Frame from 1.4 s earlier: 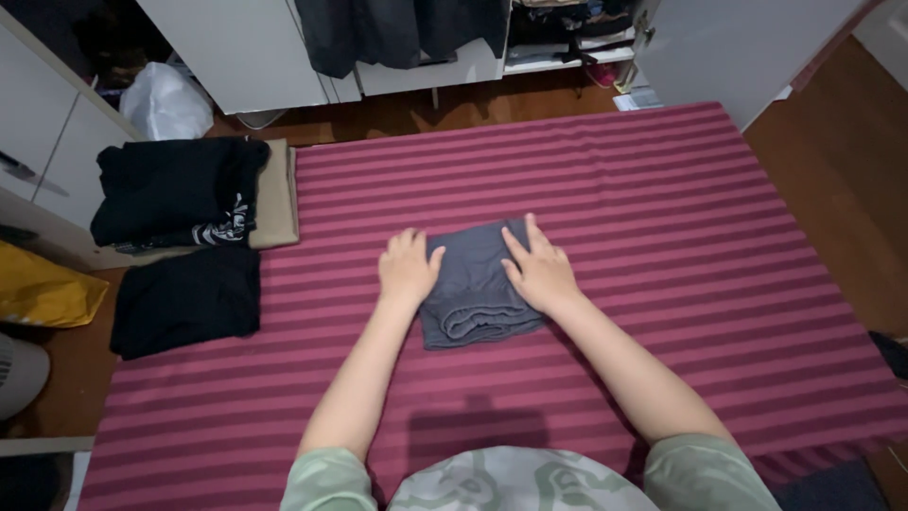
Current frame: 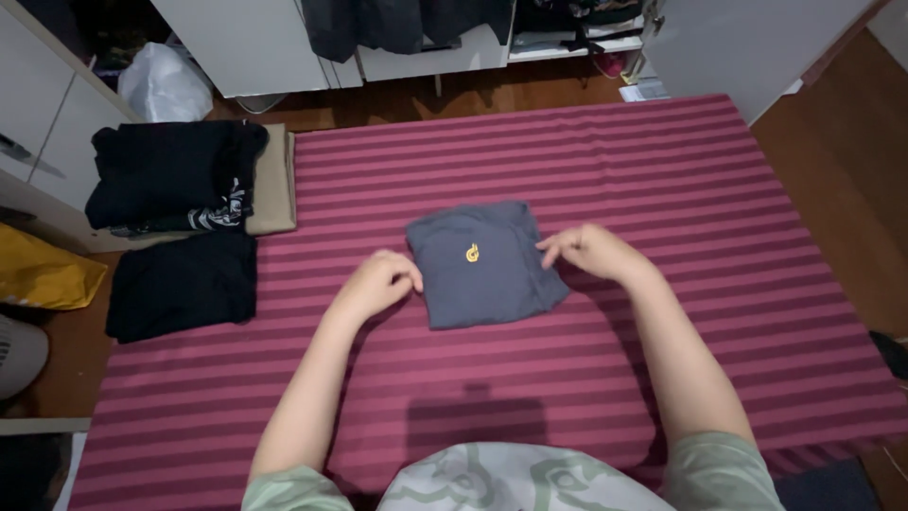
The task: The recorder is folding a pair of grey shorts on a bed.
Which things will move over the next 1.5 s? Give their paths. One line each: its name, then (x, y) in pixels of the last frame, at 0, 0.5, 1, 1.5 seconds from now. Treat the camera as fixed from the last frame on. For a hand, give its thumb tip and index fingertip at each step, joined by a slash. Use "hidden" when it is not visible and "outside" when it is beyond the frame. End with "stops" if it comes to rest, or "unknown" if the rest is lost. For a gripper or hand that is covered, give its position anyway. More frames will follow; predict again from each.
left hand: (415, 281)/(422, 286) (473, 252)/(475, 221) (465, 242)/(450, 208) (471, 246)/(470, 241)
right hand: (564, 253)/(539, 262) (496, 258)/(510, 216) (506, 261)/(538, 207) (527, 239)/(530, 211)

